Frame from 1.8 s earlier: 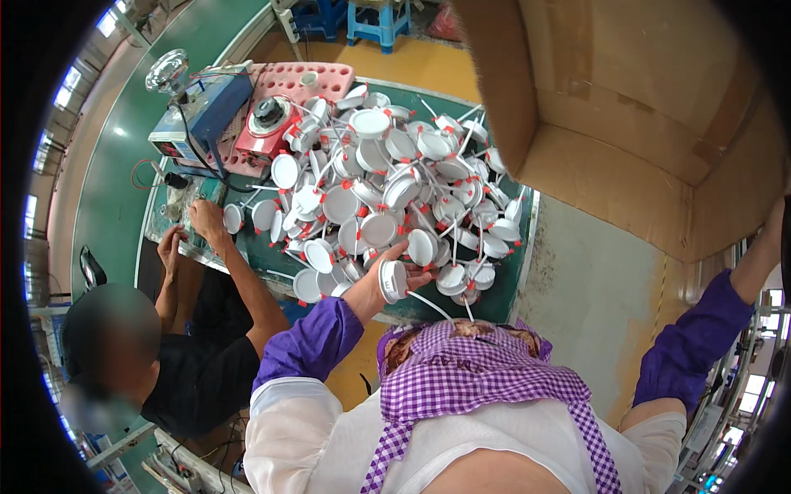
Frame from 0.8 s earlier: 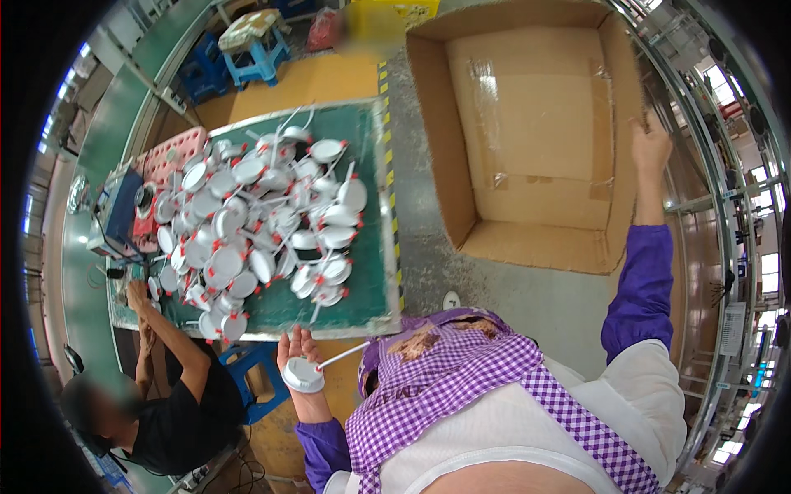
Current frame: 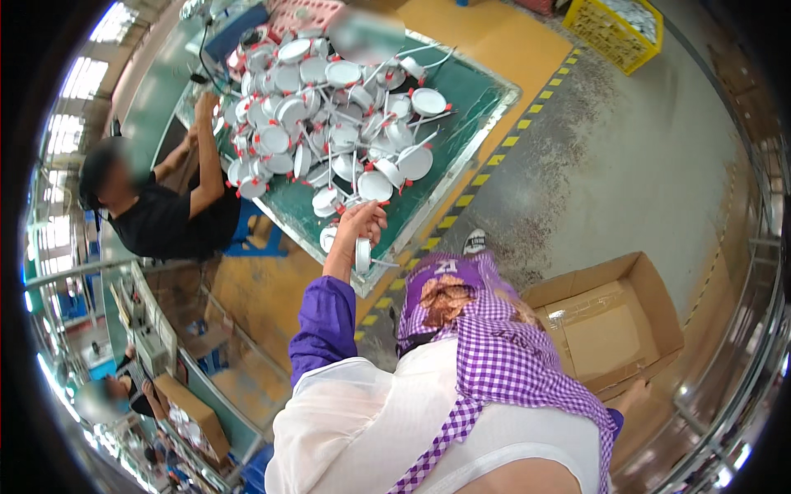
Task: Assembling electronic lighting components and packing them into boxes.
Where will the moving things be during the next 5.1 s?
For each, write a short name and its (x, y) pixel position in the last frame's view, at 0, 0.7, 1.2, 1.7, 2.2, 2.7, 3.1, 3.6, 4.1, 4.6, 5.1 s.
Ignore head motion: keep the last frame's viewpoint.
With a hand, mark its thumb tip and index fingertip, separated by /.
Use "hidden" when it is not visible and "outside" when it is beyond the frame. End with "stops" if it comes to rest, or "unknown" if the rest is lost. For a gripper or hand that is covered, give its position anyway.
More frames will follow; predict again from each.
open cardboard box: (599, 327) (650, 215) (628, 42) outside outside outside outside outside hidden hidden hidden
white round downlight with wire: (362, 256) (452, 244) (571, 75) outside outside outside outside outside outside hidden hidden
left hand: (371, 201)/(381, 216) (478, 191)/(476, 208) (595, 46)/(561, 49) outside outside outside outside outside unknown
right hand: (645, 376)/(647, 379) (696, 249)/(696, 252) (678, 78)/(682, 81) outside outside outside outside unknown

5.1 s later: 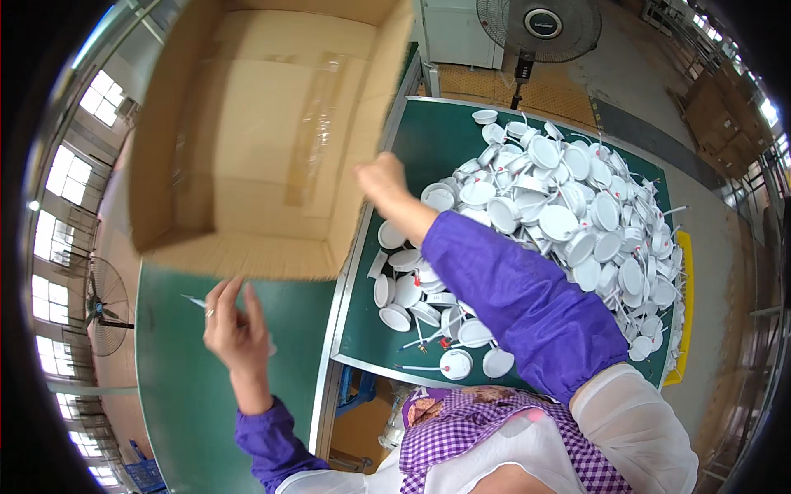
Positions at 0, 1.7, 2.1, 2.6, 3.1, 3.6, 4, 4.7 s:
open cardboard box: (272, 136) (407, 184) (407, 184) (407, 184) (407, 184) (407, 184) hidden hidden
white round downlight with wire: (267, 345) hidden hidden (394, 427) (463, 246) hidden hidden hidden
right hand: (358, 168)/(365, 169) (650, 369)/(638, 318) unknown

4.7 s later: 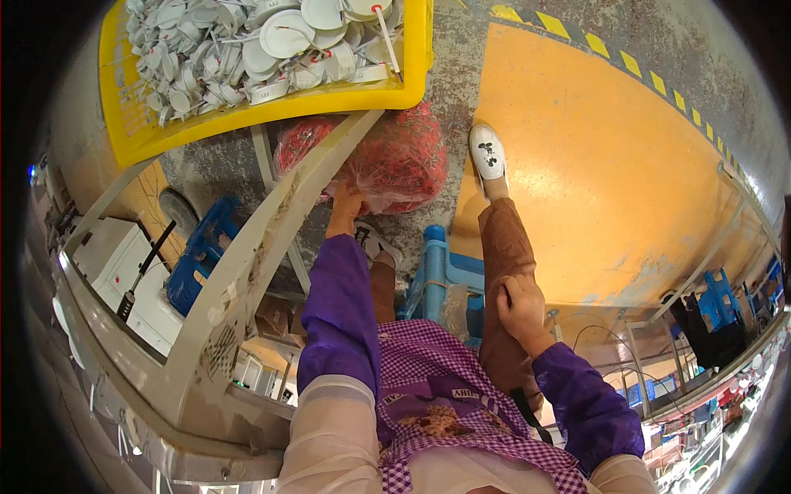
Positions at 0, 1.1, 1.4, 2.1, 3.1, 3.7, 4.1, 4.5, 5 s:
clear bag of red spring clips: (395, 161) (414, 126) (417, 124) (428, 131) (445, 120) stops
left hand: (349, 197)/(340, 185) (410, 171)/(398, 153) (405, 178)/(389, 155) (437, 183)/(414, 136) (490, 160)/(488, 153) (480, 154)/(484, 149) stops
right hand: (497, 291)/(496, 283) (464, 231)/(465, 222) (417, 180)/(415, 167) (435, 166)/(431, 178) (509, 139)/(506, 154) (505, 150)/(505, 151) (497, 149)/(499, 146) (491, 155)/(493, 150) (492, 151)/(493, 149)

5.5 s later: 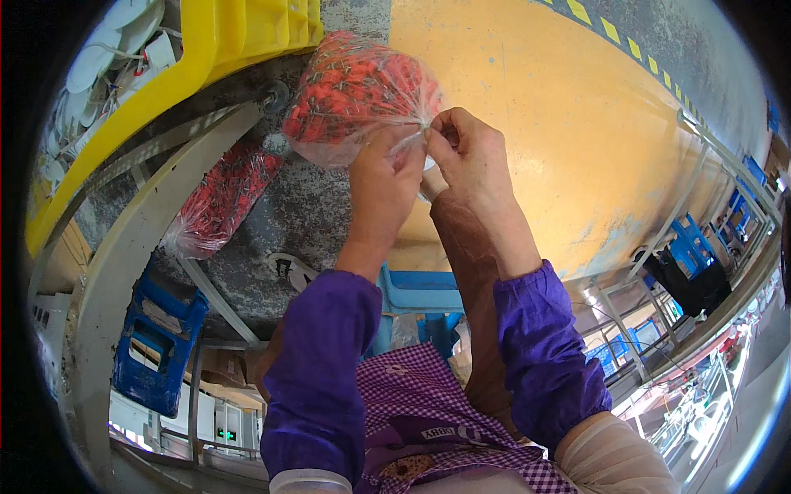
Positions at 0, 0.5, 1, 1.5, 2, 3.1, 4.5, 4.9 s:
clear bag of red spring clips: (362, 99) (359, 103) (361, 99) (355, 103) (333, 103) (394, 89) (396, 99) (393, 106)
left hand: (418, 143)/(412, 127) (416, 159)/(399, 137) (408, 139)/(416, 140) (407, 181)/(396, 163) (392, 183)/(373, 152) (480, 182)/(483, 150) (348, 190)/(348, 183) (360, 198)/(357, 172)
right hand: (432, 135)/(440, 133) (427, 133)/(426, 140) (429, 148)/(429, 129) (384, 168)/(377, 143) (372, 98)/(381, 68) (414, 41)/(411, 37) (479, 100)/(481, 94) (466, 115)/(472, 111)

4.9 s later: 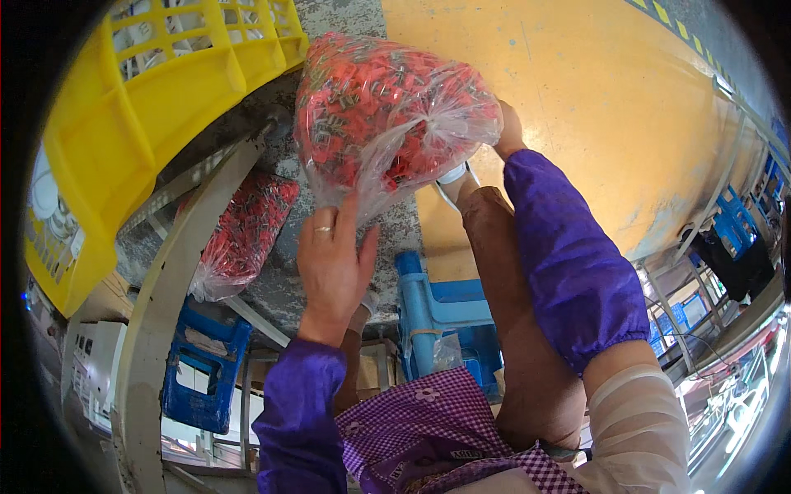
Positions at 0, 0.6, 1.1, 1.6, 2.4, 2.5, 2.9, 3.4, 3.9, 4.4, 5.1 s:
clear bag of red spring clips: (389, 120) (377, 127) (359, 136) (350, 123) (346, 135) (327, 198) outside hidden hidden outside outside
left hand: (364, 236)/(355, 210) (384, 249)/(386, 236) (385, 220)/(378, 212) (395, 202)/(368, 194) (367, 184)/(384, 204) (371, 271)/(385, 288) outside unknown
right hand: (476, 110)/(483, 104) (373, 140)/(357, 122) (320, 79)/(318, 65) (355, 179)/(347, 124) (477, 237)/(466, 232) (488, 230)/(464, 226) (620, 232)/(581, 212) unknown

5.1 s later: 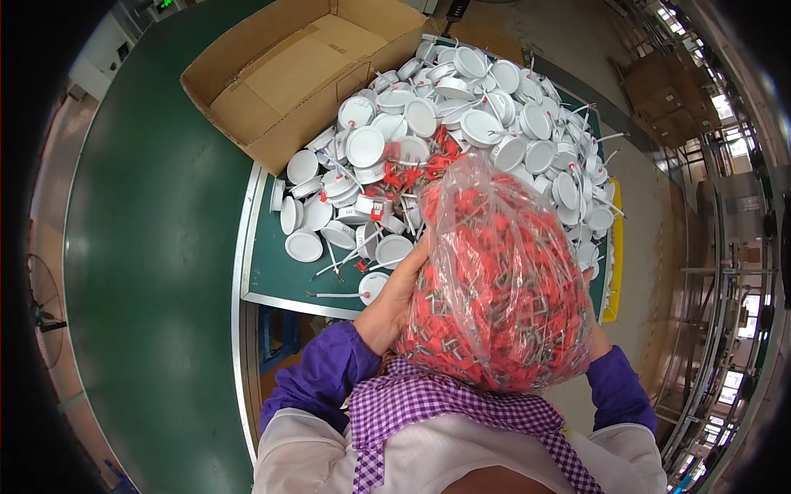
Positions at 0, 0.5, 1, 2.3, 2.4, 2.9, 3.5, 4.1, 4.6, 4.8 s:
clear bag of red spring clips: (497, 282) (523, 249) (513, 259) (527, 274) (527, 273) (530, 271) (533, 270) (529, 264) (529, 258) (531, 256)
left hand: (429, 231)/(460, 236) (456, 209)/(485, 224) (444, 210)/(478, 218) (487, 238)/(498, 228) (482, 238)/(495, 229) (487, 215)/(498, 200) (487, 221)/(498, 218) (484, 223)/(505, 225) (498, 230)/(512, 220) (531, 236)/(533, 208)

